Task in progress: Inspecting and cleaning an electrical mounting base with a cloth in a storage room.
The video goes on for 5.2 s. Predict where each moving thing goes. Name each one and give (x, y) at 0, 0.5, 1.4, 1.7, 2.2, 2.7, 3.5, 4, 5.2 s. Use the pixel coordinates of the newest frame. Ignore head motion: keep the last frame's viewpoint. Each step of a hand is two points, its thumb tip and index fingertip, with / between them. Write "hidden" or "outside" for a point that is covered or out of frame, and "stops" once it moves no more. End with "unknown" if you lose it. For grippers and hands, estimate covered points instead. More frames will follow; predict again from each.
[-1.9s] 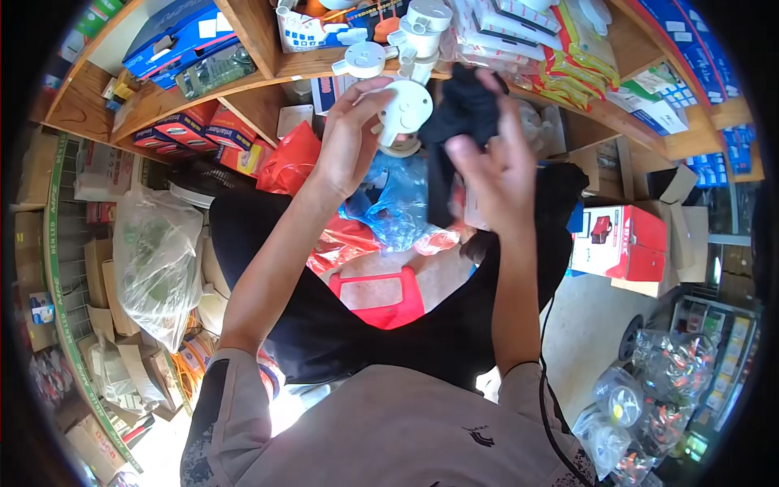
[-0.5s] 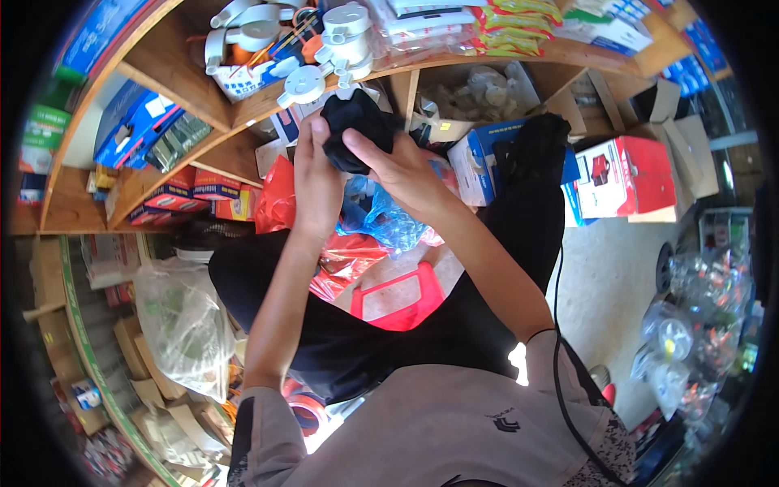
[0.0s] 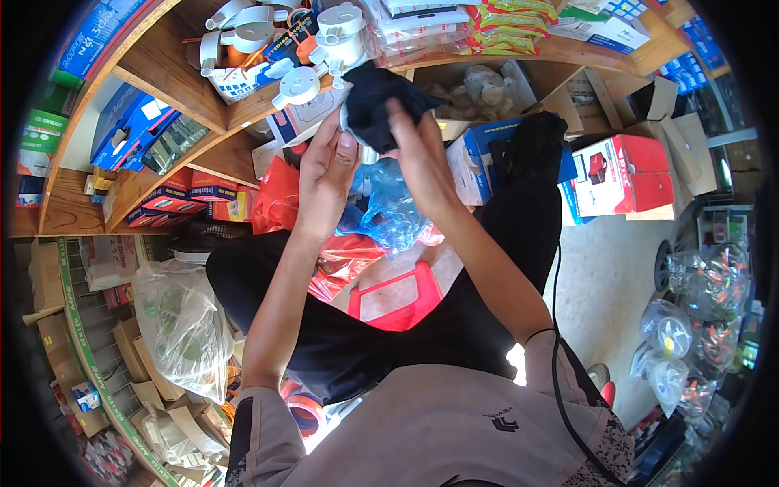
white round junction box: (351, 124) (356, 115) (354, 125) (333, 121) (303, 114) (256, 115) (280, 118) (279, 123) (312, 98)
black cloth: (381, 103) (459, 75) (402, 153) (406, 144) (368, 168) (352, 149) (371, 141) (361, 140) (373, 134)
left hand: (352, 134)/(361, 104) (329, 134)/(339, 121) (383, 149)/(359, 121) (385, 152)/(341, 111) (326, 133)/(295, 114) (288, 121)/(256, 113) (302, 119)/(286, 112) (291, 124)/(285, 112) (303, 112)/(310, 91)
right hand: (393, 98)/(380, 94) (454, 69)/(452, 61) (395, 128)/(398, 127) (405, 122)/(403, 121) (378, 154)/(380, 139) (394, 147)/(424, 140) (422, 94)/(410, 116) (385, 132)/(393, 125) (461, 102)/(415, 56)

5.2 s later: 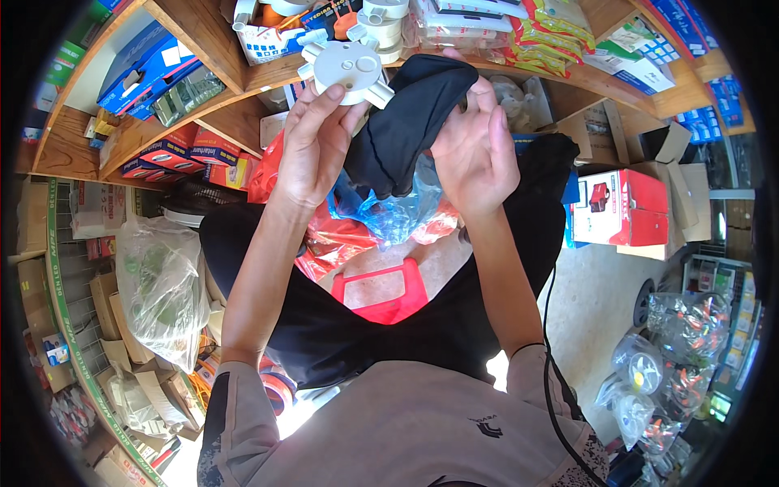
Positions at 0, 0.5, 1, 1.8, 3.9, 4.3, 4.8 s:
white round junction box: (347, 72) (364, 87) (385, 112) (362, 145) (359, 140) (350, 124) (338, 104)
black cloth: (405, 119) (417, 121) (424, 125) (423, 131) (379, 116) (386, 119) (361, 129)
left hand: (336, 83)/(345, 65) (374, 121)/(367, 75) (379, 162)/(381, 104) (359, 178)/(373, 92) (358, 102)/(381, 98) (357, 115)/(379, 108) (311, 83)/(351, 73)
right hand: (501, 107)/(462, 53) (500, 87)/(447, 60) (495, 90)/(424, 69) (496, 104)/(434, 80) (394, 141)/(390, 119) (377, 169)/(379, 159) (383, 141)/(384, 126)

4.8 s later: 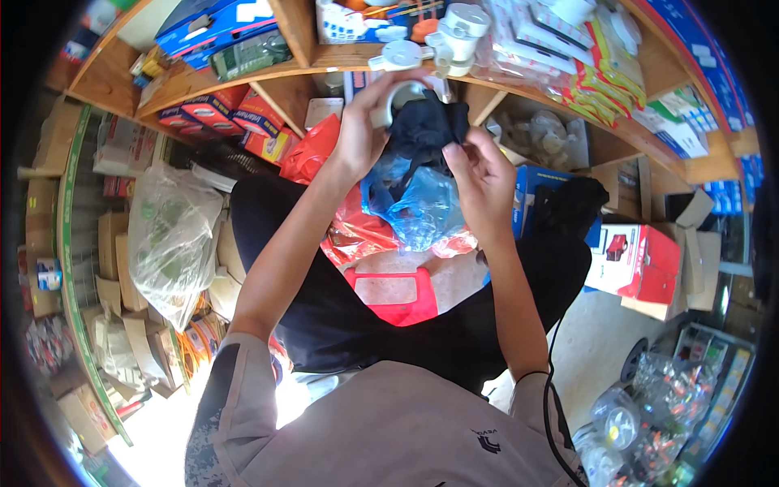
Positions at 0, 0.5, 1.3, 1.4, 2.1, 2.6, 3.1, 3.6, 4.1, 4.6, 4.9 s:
white round junction box: (405, 102) (406, 129) (422, 122) (425, 124) (444, 142) (421, 150) (403, 156) (362, 124) (405, 126) (420, 160) (420, 160)
black cloth: (425, 131) (419, 123) (445, 122) (436, 137) (495, 150) (448, 145) (428, 131) (395, 136) (451, 124) (444, 129) (439, 136)
left hand: (385, 76)/(423, 76) (403, 92)/(431, 91) (435, 113)/(442, 112) (435, 114)/(443, 116) (408, 93)/(454, 128) (414, 100)/(457, 112) (395, 98)/(428, 110) (366, 101)/(392, 106) (371, 90)/(425, 98) (412, 98)/(447, 116) (417, 108)/(442, 120)
right hand: (444, 147)/(446, 134) (422, 161)/(421, 130) (426, 158)/(429, 137) (424, 166)/(425, 150) (517, 125)/(514, 115) (418, 166)/(454, 120) (411, 142)/(439, 120) (400, 177)/(407, 137) (433, 137)/(467, 109) (432, 130)/(456, 106) (432, 139)/(455, 115)

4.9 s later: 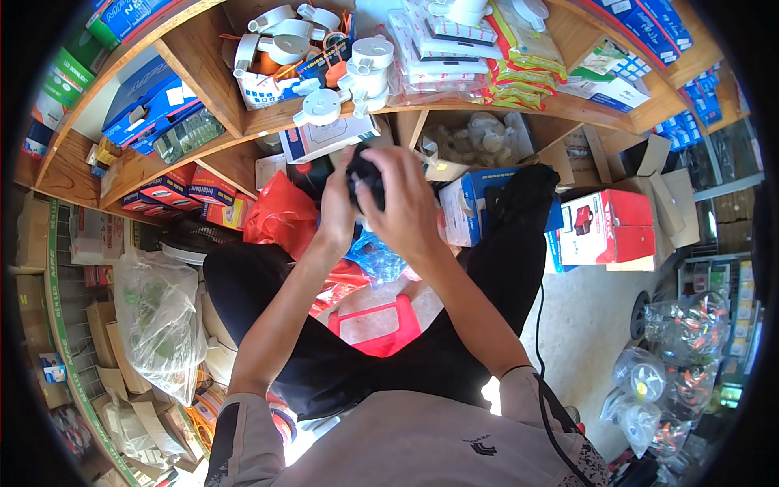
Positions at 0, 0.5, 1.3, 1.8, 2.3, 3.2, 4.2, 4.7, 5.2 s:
white round junction box: (359, 200) (359, 201) (344, 187) (342, 169) (362, 192) (342, 200) (308, 28) (304, 42) (304, 42)
black cloth: (365, 177) (368, 183) (368, 202) (340, 199) (399, 180) (358, 185) (375, 238) (557, 162) (472, 201)
left hand: (345, 153)/(372, 157) (346, 150)/(374, 160) (317, 146)/(360, 159) (309, 133)/(358, 146) (357, 145)/(378, 159) (319, 149)/(345, 161) (324, 64)/(320, 45) (312, 154)/(311, 154) (378, 251)/(383, 254)
right hand: (360, 181)/(375, 153) (359, 187)/(366, 163) (363, 209)/(358, 187) (346, 213)/(345, 194) (384, 176)/(386, 157) (350, 197)/(352, 177) (371, 253)/(366, 234) (565, 157)/(568, 147) (487, 195)/(486, 184)

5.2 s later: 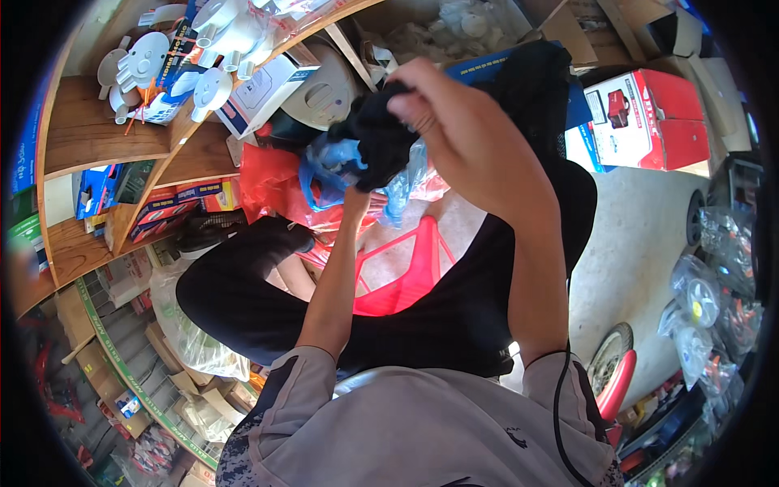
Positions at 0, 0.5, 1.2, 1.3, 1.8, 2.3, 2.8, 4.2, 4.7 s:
black cloth: (377, 131) (441, 96) (368, 98) (351, 101) (224, 165) (222, 164) (225, 165) (299, 172) (258, 166)
white round junction box: hidden hidden (308, 174) (295, 184) (253, 194) (192, 200) (202, 142) (228, 181) (244, 140)
left hand: (368, 181)/(375, 182) (390, 176)/(380, 160) (301, 181)/(295, 187) (283, 187)/(276, 192) (243, 185)/(259, 164) (198, 210)/(192, 185) (183, 149)/(216, 117) (233, 188)/(226, 173) (228, 137)/(258, 129)
right hand: (400, 113)/(397, 94) (474, 24)/(459, 27) (379, 12)/(379, 26) (346, 21)/(350, 29) (233, 176)/(222, 130) (235, 206)/(216, 165) (238, 195)/(217, 140) (283, 166)/(275, 151) (271, 198)/(253, 141)

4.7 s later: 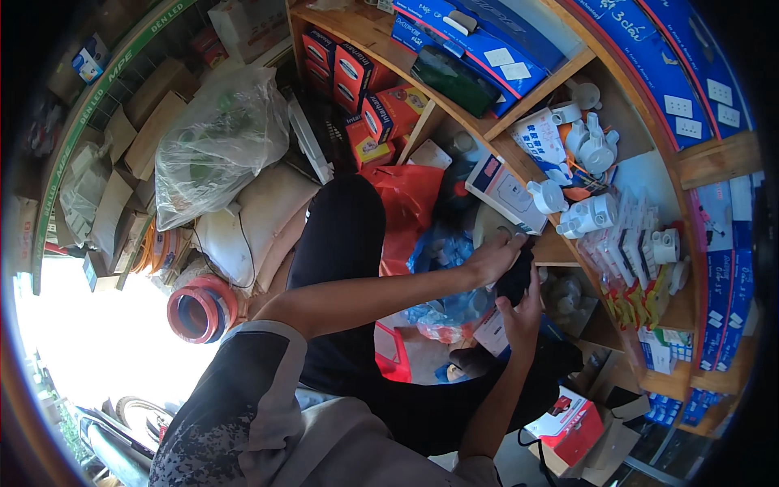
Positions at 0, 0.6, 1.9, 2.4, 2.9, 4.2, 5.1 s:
black cloth: (515, 275) (525, 297) (561, 291) (509, 285) (562, 301) (515, 329) (523, 298)
white round junction box: (511, 240) (528, 271) (528, 275) (529, 240) (525, 283) (525, 264) (557, 277)
left hand: (523, 236)/(514, 244) (536, 277)/(528, 267) (558, 269)/(539, 257) (537, 203)/(542, 225) (552, 252)/(547, 276) (546, 262)/(553, 254) (550, 275)/(560, 257)
right hand: (499, 293)/(526, 263) (511, 294)/(513, 284) (570, 291)/(577, 279) (499, 288)/(520, 270) (580, 301)/(580, 288) (544, 294)/(524, 283) (526, 296)/(582, 274)

